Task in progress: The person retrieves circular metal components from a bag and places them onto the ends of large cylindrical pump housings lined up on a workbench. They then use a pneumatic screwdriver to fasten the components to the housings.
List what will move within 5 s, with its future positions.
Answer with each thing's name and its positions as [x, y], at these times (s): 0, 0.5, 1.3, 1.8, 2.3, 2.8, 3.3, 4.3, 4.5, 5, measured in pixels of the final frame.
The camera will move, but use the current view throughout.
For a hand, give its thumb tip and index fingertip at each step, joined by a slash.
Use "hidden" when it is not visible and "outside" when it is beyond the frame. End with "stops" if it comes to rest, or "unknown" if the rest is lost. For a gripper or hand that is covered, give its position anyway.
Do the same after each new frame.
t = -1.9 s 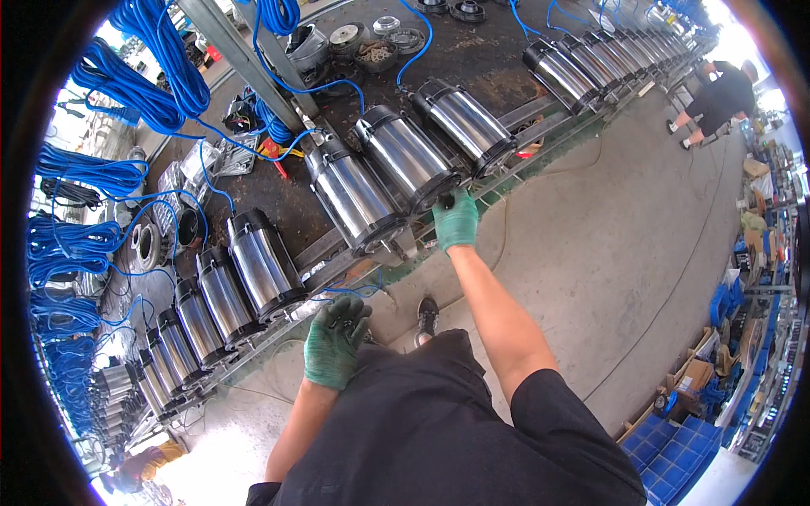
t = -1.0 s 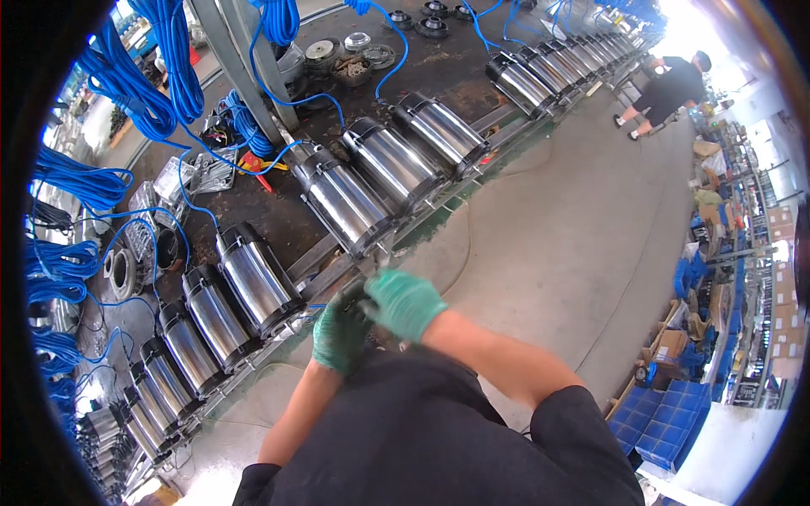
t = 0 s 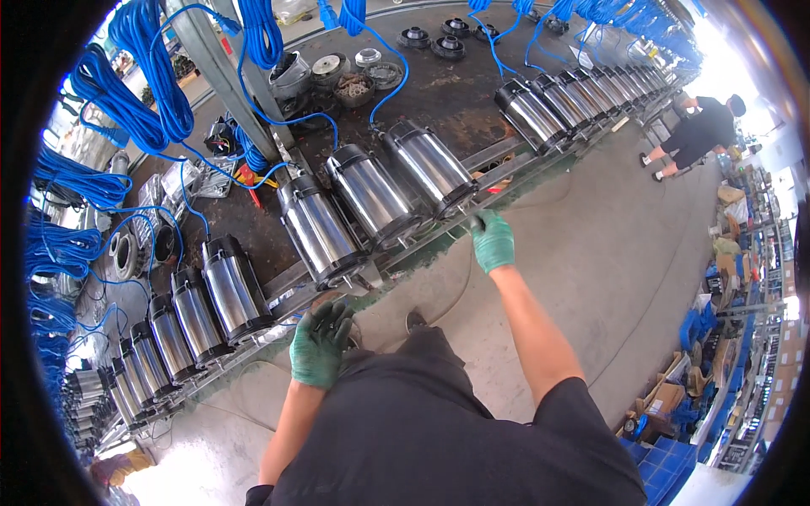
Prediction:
handful of small black rings: [325, 334] [316, 339] [313, 340] [311, 340] [319, 344] [347, 435] [386, 504] outside outside hidden
right hand: [472, 221]/[475, 217] [461, 211]/[465, 204] [461, 209]/[466, 202] [462, 204]/[462, 198] [461, 205]/[461, 200] [438, 309]/[440, 307] [401, 326]/[402, 324] [275, 437]/[276, 433] [254, 439]/[256, 435] [246, 435]/[248, 431]

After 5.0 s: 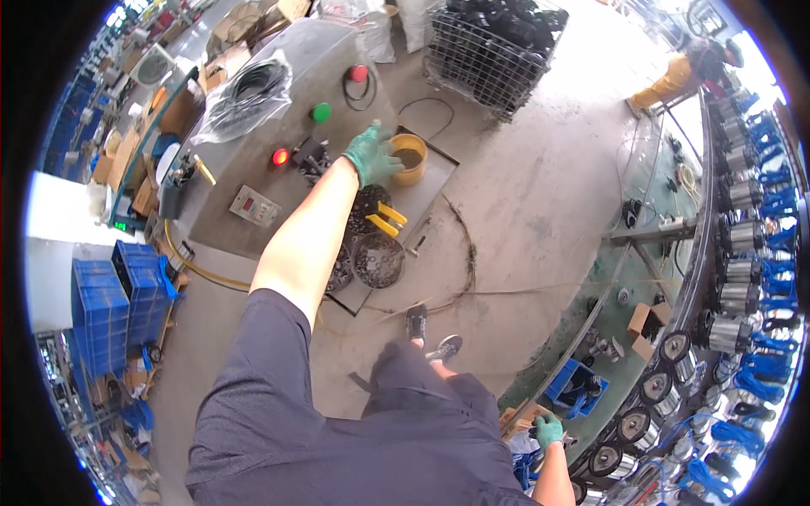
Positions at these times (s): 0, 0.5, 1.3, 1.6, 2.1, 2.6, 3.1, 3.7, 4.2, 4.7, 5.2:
white woven sack: [354, 19] [354, 19] [354, 19] [354, 19] [354, 19] [354, 19] [354, 19] [356, 5] outside [293, 33] [146, 216]
left hand: [379, 124]/[392, 136] [306, 313]/[314, 301] [269, 448]/[271, 445] [186, 355]/[190, 351] [156, 313]/[161, 315] [174, 136]/[177, 139] [237, 42]/[240, 44] outside/[342, 0] outside outside/[321, 14] [132, 230]/[142, 242]
right hand: [537, 416]/[535, 416] [525, 352]/[528, 343] [380, 386]/[392, 378] [219, 363]/[226, 353] [144, 228]/[152, 225] [213, 106]/[222, 103] [305, 12]/[326, 14] [354, 17]/[359, 21] [342, 5]/[349, 12] [242, 45]/[249, 54] [133, 158]/[134, 174]

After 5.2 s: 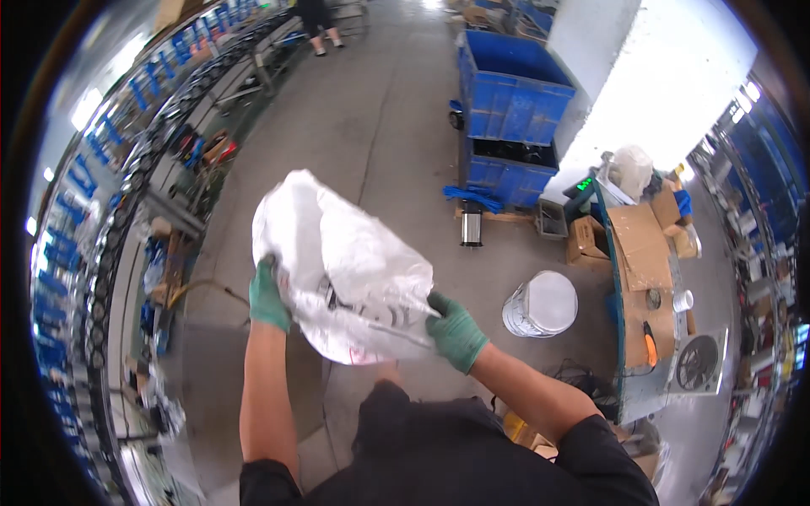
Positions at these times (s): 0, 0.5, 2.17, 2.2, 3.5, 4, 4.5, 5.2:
white woven sack: [344, 269] [419, 135] [436, 198] [435, 202] [440, 210] [436, 210] [426, 212] [427, 211]
left hand: [266, 257]/[277, 253] [408, 74]/[410, 85] [428, 167]/[430, 170] [427, 169]/[430, 171] [423, 189]/[426, 189] stops
right hand: [426, 318]/[424, 296] [394, 164]/[396, 159] [440, 184]/[448, 189] [439, 185]/[447, 190] [437, 188]/[443, 193] [436, 188]/[441, 194] [436, 188]/[441, 193] [440, 178]/[444, 184]

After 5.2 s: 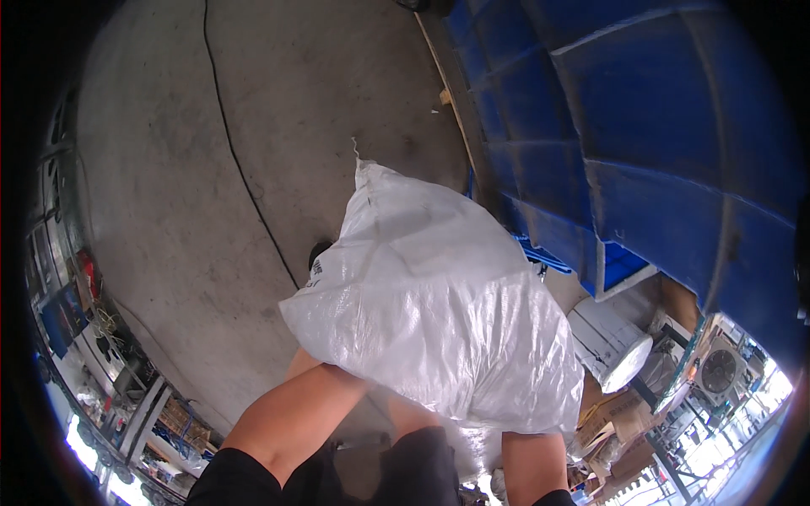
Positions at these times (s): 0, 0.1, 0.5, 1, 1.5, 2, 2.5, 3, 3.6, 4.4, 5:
white woven sack: [437, 304] [433, 308] [416, 297] stops
bunch of silver metal impellers: hidden hidden [530, 403] outside hidden outside outside outside outside stops
left hand: [424, 327]/[426, 306] [431, 337]/[433, 315] [518, 443]/[527, 389] unknown
right hand: [475, 320]/[480, 308] [480, 327]/[484, 314] [536, 432]/[562, 391] unknown

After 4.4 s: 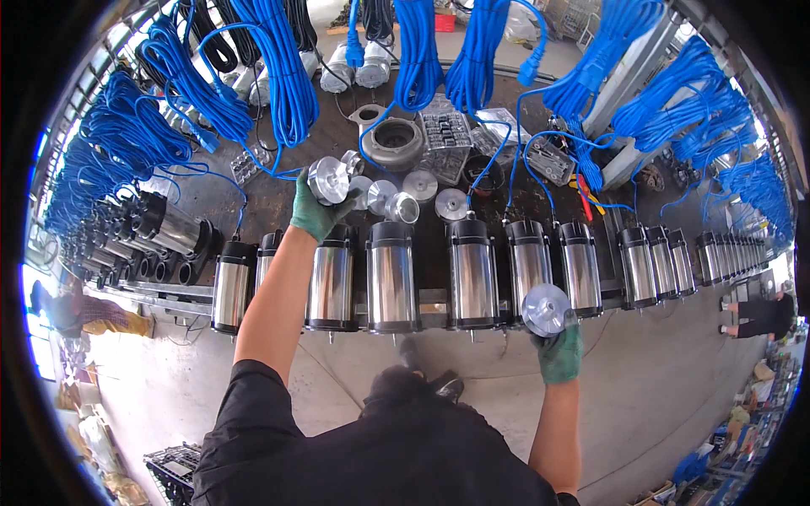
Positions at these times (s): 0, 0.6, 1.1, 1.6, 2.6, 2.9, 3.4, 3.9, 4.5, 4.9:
round silver metal impeller: [545, 309] [489, 347] [345, 412] [259, 405] [233, 352] [238, 351] [239, 343] stops
round silver metal impeller: [329, 180] [352, 345] [301, 397] [229, 403] [226, 306] [235, 301] [238, 305] [224, 317] [198, 311] [208, 334]
left hand: [308, 165]/[337, 163] [357, 335]/[376, 320] [305, 400]/[309, 369] [222, 402]/[241, 381] [218, 298]/[232, 287] [226, 290]/[242, 285] [230, 297]/[246, 292] [215, 302]/[235, 309] [182, 288]/[207, 295] [192, 339]/[213, 305]
right hand: [572, 310]/[557, 298] [508, 350]/[490, 319] [388, 407]/[360, 375] [279, 407]/[273, 382] [246, 362]/[250, 350] [251, 359]/[254, 348] [251, 348]/[263, 347] [250, 342]/[263, 340] [218, 348]/[218, 339] [208, 354]/[218, 341]

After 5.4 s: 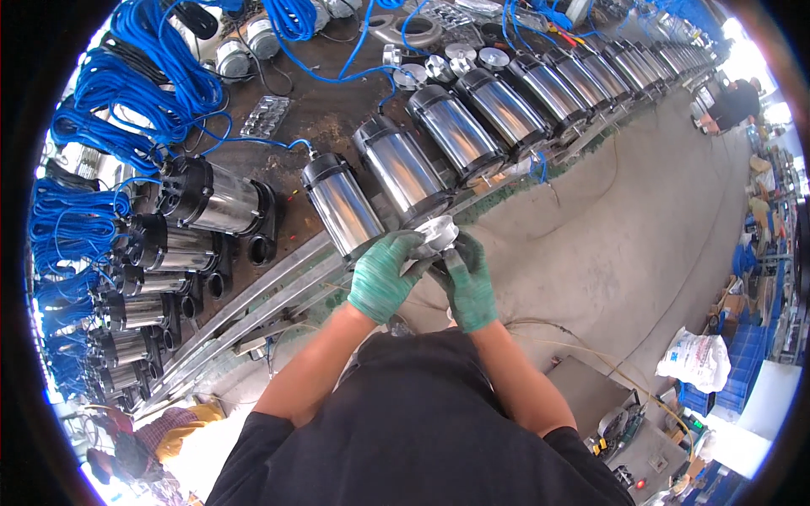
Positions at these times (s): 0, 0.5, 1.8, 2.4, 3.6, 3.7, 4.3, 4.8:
round silver metal impeller: [433, 237] [456, 251] [431, 225] [435, 220] hidden hidden hidden [439, 224]
round silver metal impeller: hidden hidden hidden hidden [473, 118] [477, 145] [512, 251] [508, 223]
left hand: [425, 262]/[422, 238] [411, 237]/[406, 198] [409, 231]/[424, 201] [417, 240]/[427, 199] [499, 174]/[439, 79] [502, 200]/[454, 104] [502, 288]/[530, 202] [446, 191]/[457, 157]
right hand: [452, 253]/[457, 231] [472, 267]/[464, 239] [443, 231]/[453, 224] [444, 233]/[455, 220] [528, 86]/[472, 86] [540, 119]/[483, 114] [496, 264]/[470, 239] [531, 227]/[510, 215]

